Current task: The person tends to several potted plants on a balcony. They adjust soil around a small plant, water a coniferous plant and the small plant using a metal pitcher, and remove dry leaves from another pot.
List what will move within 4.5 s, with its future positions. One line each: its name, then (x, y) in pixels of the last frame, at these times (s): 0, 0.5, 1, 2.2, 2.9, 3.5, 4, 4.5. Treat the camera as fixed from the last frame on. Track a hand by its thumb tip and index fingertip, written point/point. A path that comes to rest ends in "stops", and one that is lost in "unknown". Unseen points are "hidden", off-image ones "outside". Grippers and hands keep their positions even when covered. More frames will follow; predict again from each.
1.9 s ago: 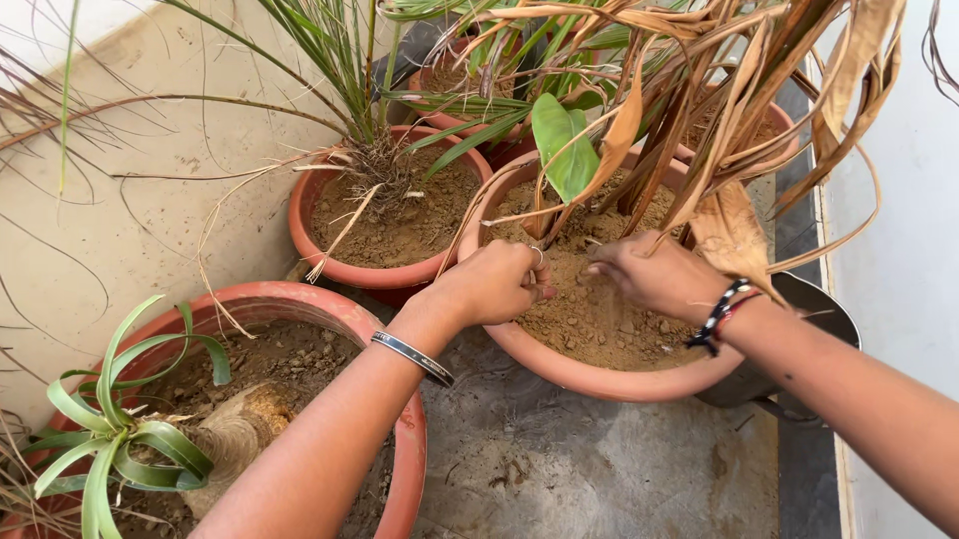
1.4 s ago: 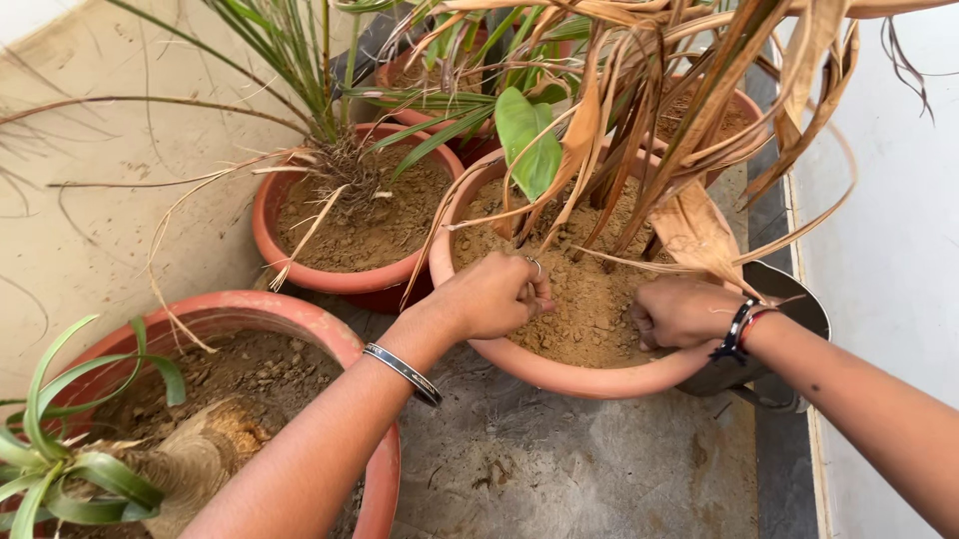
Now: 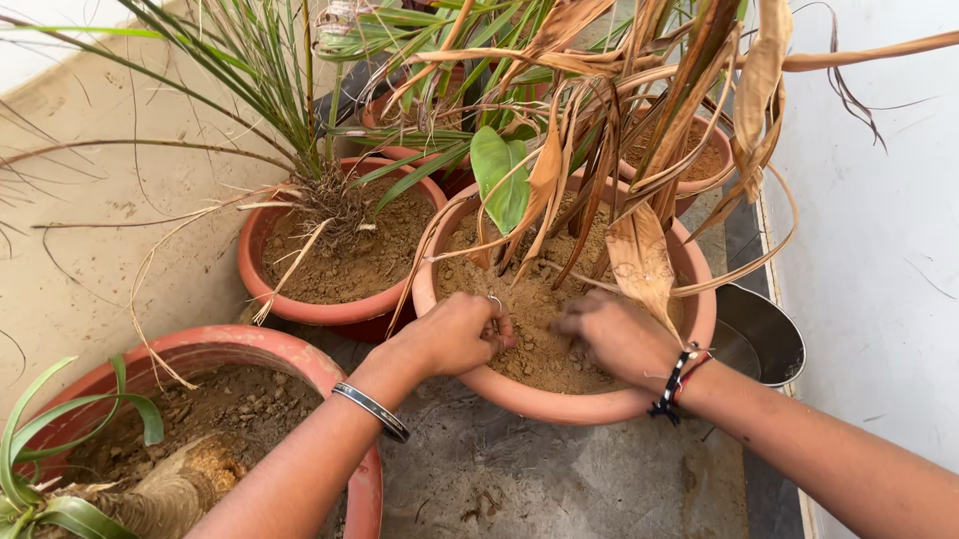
loose brown potting soil: (547, 322) (551, 325) (541, 327) (551, 339) (527, 323) (543, 338) stops
left hand: (499, 338)/(505, 336) (477, 318)/(494, 309) (481, 308)/(485, 285) (503, 299)/(505, 289) (267, 224)/(218, 190) (446, 321)/(433, 309) (463, 322)/(455, 310) (465, 317)/(460, 306)
right hand: (588, 344)/(547, 319) (544, 282)/(531, 263) (575, 321)/(538, 309) (524, 307)/(520, 303) (535, 325)/(531, 310) (514, 270)/(528, 277) (527, 292)/(537, 288) (520, 288)/(523, 264)

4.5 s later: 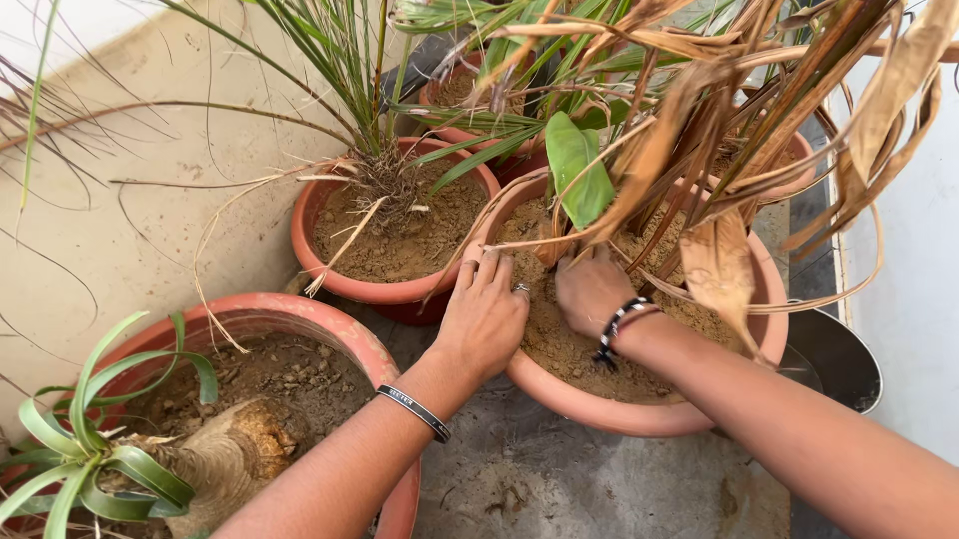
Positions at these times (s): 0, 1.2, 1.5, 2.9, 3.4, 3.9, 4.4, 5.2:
loose brown potting soil: (592, 341) (595, 336) (610, 322) (601, 324) (603, 323) (593, 325) (588, 329) (598, 360)
left hand: (515, 309)/(510, 298) (546, 296)/(541, 278) (553, 338)/(563, 332) (546, 317)/(531, 313) (543, 319)/(527, 316) (543, 318)/(530, 313) (554, 305)/(541, 296) (571, 334)/(563, 332)
right hand: (573, 285)/(577, 260) (600, 313)/(581, 275) (661, 341)/(626, 315) (630, 310)/(629, 312) (639, 314)/(636, 317) (613, 306)/(611, 308) (584, 301)/(593, 296) (588, 311)/(585, 320)

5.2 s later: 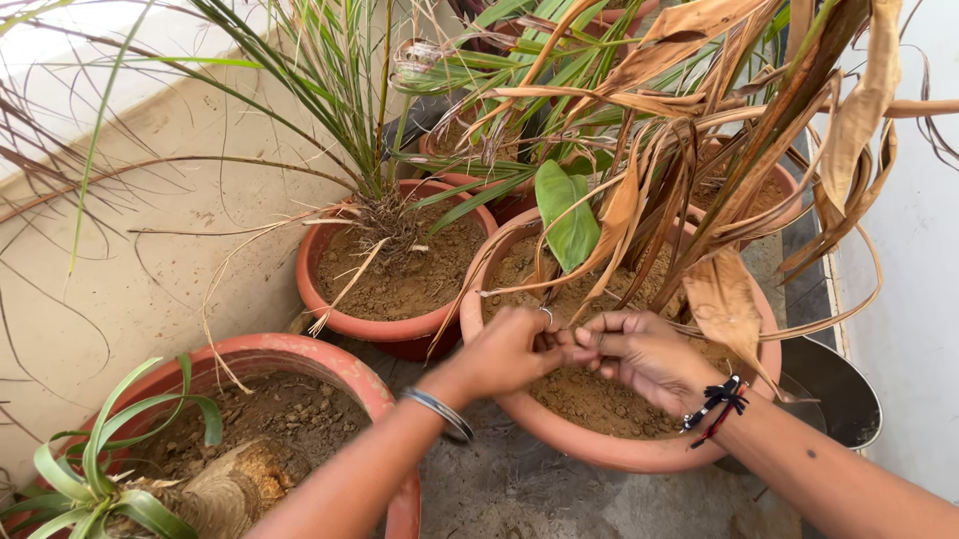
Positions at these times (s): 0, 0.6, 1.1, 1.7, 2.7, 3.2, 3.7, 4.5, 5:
loose brown potting soil: (592, 382) (576, 344) (579, 345) (588, 364) (620, 354) (623, 353) (611, 354) stops
left hand: (565, 357)/(557, 354) (437, 257)/(419, 253) (514, 355)/(476, 344) (519, 363)/(475, 354) (575, 347)/(579, 322) (575, 342)/(586, 291) (572, 342)/(571, 318) (565, 337)/(577, 296) (565, 336)/(577, 296)
right hand: (582, 334)/(579, 342) (552, 368)/(534, 339) (547, 369)/(534, 347) (568, 298)/(585, 299) (680, 361)/(658, 351) (667, 324)/(665, 300) (628, 343)/(637, 321) (618, 336)/(614, 320) (650, 340)/(657, 294)

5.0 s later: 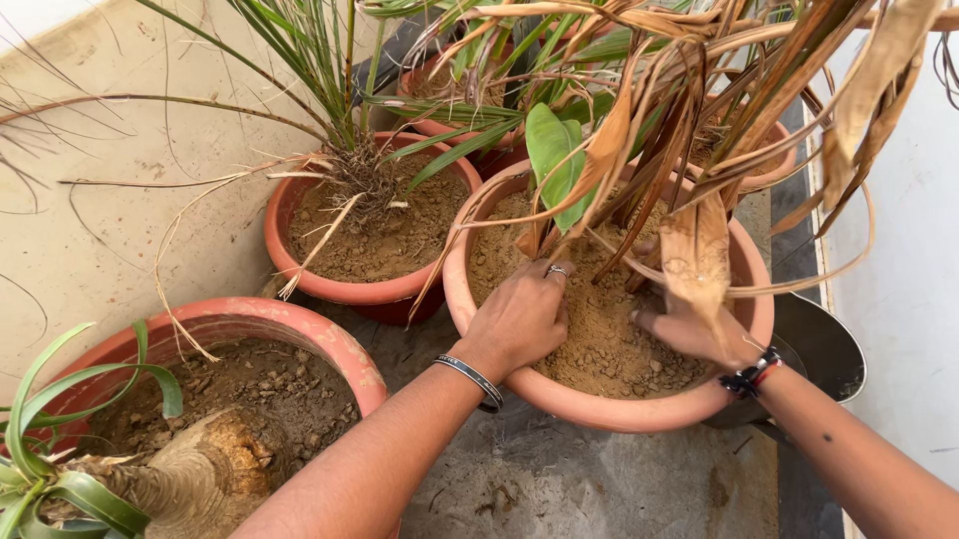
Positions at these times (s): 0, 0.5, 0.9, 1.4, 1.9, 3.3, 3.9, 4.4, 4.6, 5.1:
loose brown potting soil: (599, 326) (593, 326) (592, 324) (598, 326) (606, 327) (606, 322) (585, 325) (591, 322) (587, 311) (588, 323)
left hand: (552, 309)/(564, 266) (553, 301)/(566, 266) (549, 306)/(562, 267) (545, 306)/(555, 272) (546, 308)/(555, 273) (545, 305)/(548, 288) (553, 300)/(558, 267) (545, 278)/(546, 258) (545, 281)/(546, 260) (539, 260)/(538, 251)
right hand: (639, 312)/(646, 263) (607, 327)/(604, 292) (616, 322)/(588, 317) (621, 295)/(604, 292) (693, 325)/(688, 305) (635, 284)/(633, 196) (593, 312)/(614, 271) (557, 322)/(546, 288) (586, 345)/(557, 333) (597, 276)/(577, 262)

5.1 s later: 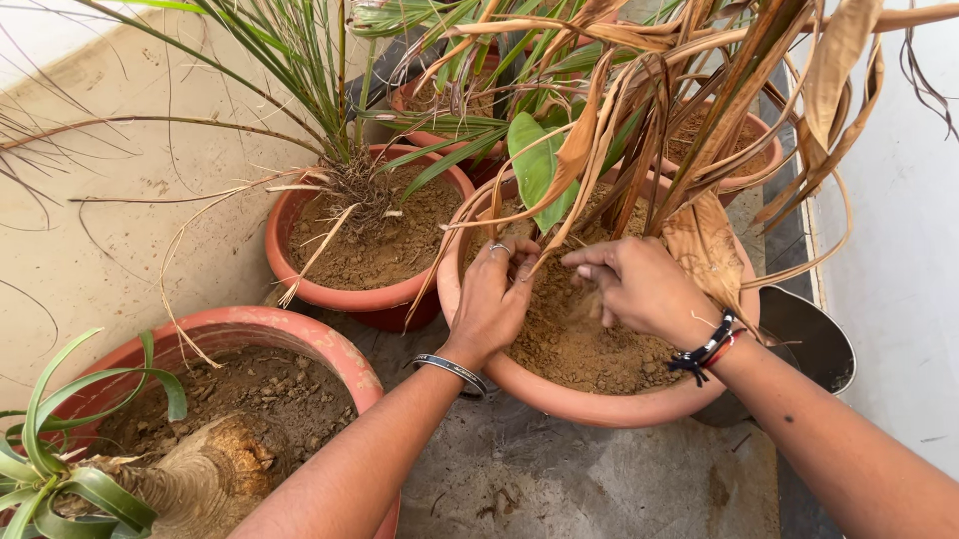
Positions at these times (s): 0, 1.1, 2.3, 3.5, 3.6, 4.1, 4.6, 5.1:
loose brown potting soil: (578, 320) (567, 306) (578, 317) (578, 329) (560, 339) stops
left hand: (530, 260)/(530, 251) (494, 223)/(503, 234) (565, 260)/(550, 246) (578, 299)/(578, 297) (580, 318)/(590, 314) (551, 270)/(538, 287) (560, 300)/(552, 306) (390, 314)/(382, 305)
right hand: (587, 274)/(567, 262) (528, 357)/(503, 343) (608, 308)/(597, 308) (607, 322)/(606, 316) (603, 317)/(598, 311) (608, 296)/(602, 296) (587, 306)/(574, 298) (583, 310)/(580, 310)

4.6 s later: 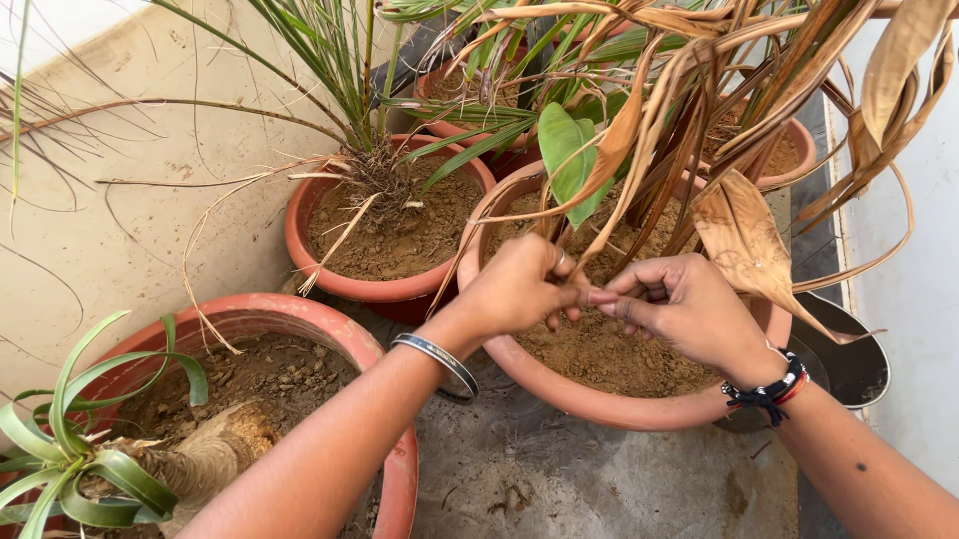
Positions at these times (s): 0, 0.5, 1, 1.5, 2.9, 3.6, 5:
loose brown potting soil: (599, 341) (599, 341) (599, 341) (599, 341) (581, 325) (590, 322) (626, 321)
left hand: (584, 299)/(576, 305) (412, 307)/(405, 297) (598, 336)/(593, 304) (443, 236)/(427, 223) (512, 351)/(483, 332) (516, 350)/(487, 328) (591, 312)/(570, 314)
right hand: (611, 305)/(598, 298) (607, 310)/(602, 310) (612, 298)/(603, 295) (620, 293)/(612, 287) (626, 314)/(591, 308) (599, 359)/(579, 363) (712, 265)/(713, 208)

